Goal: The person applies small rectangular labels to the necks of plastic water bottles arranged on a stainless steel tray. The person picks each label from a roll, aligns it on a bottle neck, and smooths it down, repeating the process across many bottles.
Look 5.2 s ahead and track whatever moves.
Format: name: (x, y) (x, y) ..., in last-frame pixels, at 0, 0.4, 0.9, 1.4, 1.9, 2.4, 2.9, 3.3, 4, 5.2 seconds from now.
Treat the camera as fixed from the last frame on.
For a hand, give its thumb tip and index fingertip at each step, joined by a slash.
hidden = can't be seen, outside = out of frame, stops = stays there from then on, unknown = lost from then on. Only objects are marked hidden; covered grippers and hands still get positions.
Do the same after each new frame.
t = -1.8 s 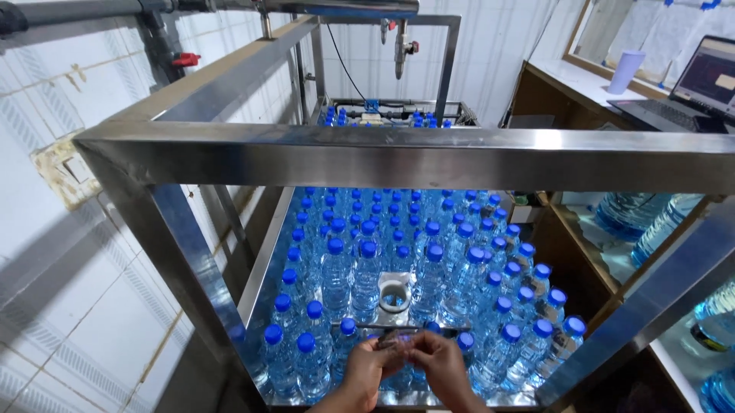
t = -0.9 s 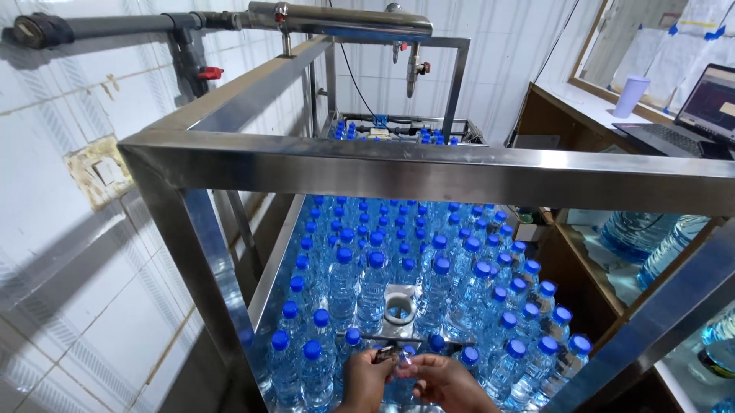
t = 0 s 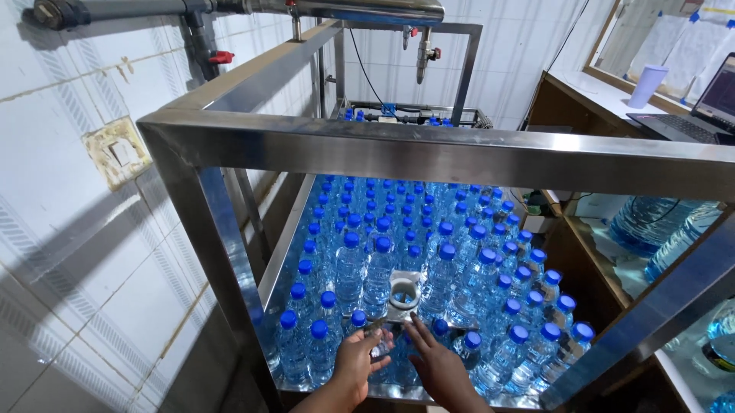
bundle of clear plastic neck labels: (377, 336) (375, 334) (376, 336) (358, 331) (342, 330) (340, 332) (343, 335) (340, 342) (336, 343) (328, 344)
left hand: (377, 330)/(384, 328) (385, 330)/(384, 324) (392, 341)/(387, 336) (367, 335)/(366, 330) (353, 326)/(350, 326) (346, 324)/(350, 325) (360, 331)/(357, 328) (354, 343)/(347, 338) (350, 343)/(349, 339) (341, 340)/(338, 338)
right hand: (409, 361)/(405, 321) (404, 346)/(404, 323) (388, 340)/(388, 339) (382, 333)/(390, 331) (390, 337)/(385, 326) (389, 348)/(375, 318) (366, 349)/(368, 327) (359, 345)/(352, 340) (364, 342)/(362, 343) (345, 343)/(347, 305)

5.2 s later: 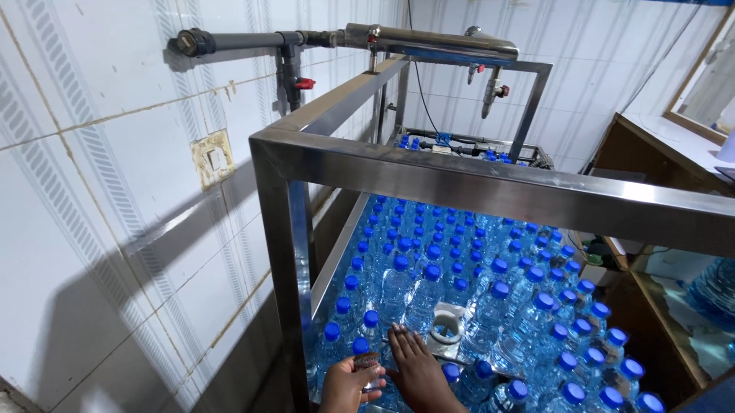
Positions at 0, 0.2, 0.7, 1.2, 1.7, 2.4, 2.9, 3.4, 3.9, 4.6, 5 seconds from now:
bundle of clear plastic neck labels: (366, 364) (371, 361) (374, 366) (397, 379) (370, 371) (336, 344) (340, 355) (347, 346) (351, 345) (338, 361) (331, 362)
clear plastic neck label: hidden hidden hidden hidden (390, 373) (354, 345) (378, 314) hidden hidden hidden hidden
left hand: (380, 363)/(377, 360) (384, 362)/(380, 360) (389, 367)/(388, 364) (420, 384)/(415, 375) (385, 374)/(386, 368) (345, 351)/(348, 344) (353, 358)/(355, 358) (358, 347)/(363, 341) (365, 345)/(366, 341) (354, 359)/(352, 358) (342, 364)/(341, 360)
right hand: (381, 367)/(388, 328) (379, 368)/(385, 332) (439, 373)/(467, 340) (413, 395)/(417, 377) (390, 375)/(394, 374) (365, 347)/(355, 338) (376, 312)/(376, 311) (387, 342)/(375, 310) (374, 354)/(373, 347) (373, 351)/(369, 346) (372, 364)/(351, 332)

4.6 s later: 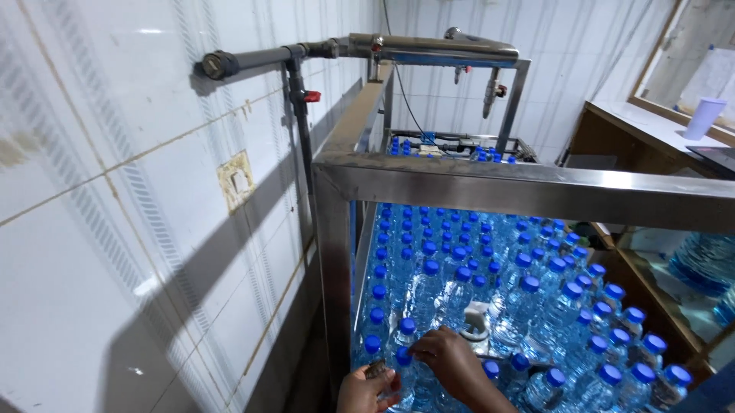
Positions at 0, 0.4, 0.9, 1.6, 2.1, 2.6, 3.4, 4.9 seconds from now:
bundle of clear plastic neck labels: (376, 371) (370, 372) (376, 365) (356, 366) (352, 377) (355, 359) (362, 362) (372, 380)
clear plastic neck label: hidden hidden (391, 365) (387, 305) (376, 278) hidden hidden hidden
left hand: (393, 367)/(388, 366) (382, 373)/(378, 369) (394, 365)/(390, 360) (372, 365)/(371, 364) (363, 374)/(367, 376) (368, 355)/(370, 350) (379, 361)/(375, 358) (379, 375)/(381, 378)
right hand: (413, 356)/(408, 352) (413, 369)/(388, 340) (392, 376)/(394, 361) (392, 312)/(384, 309) (382, 278)/(378, 281) (375, 298)/(375, 280) (384, 367)/(384, 353) (369, 328)/(366, 301)

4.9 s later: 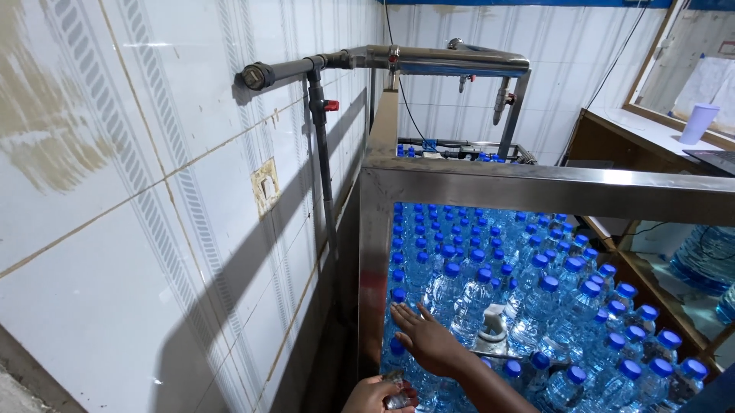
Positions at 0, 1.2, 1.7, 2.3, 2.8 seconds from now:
bundle of clear plastic neck labels: (396, 384) (391, 372) (385, 369) (386, 368) (380, 392)
clear plastic neck label: hidden (410, 370) (405, 367) (406, 375) (393, 336)
left hand: (403, 379)/(405, 382) (410, 380)/(406, 377) (404, 378)/(399, 375) (405, 368)/(400, 365) (392, 377)/(391, 378)
right hand: (394, 332)/(389, 305) (413, 383)/(414, 372) (408, 380)/(410, 371) (417, 370)/(410, 374) (393, 340)/(391, 336)

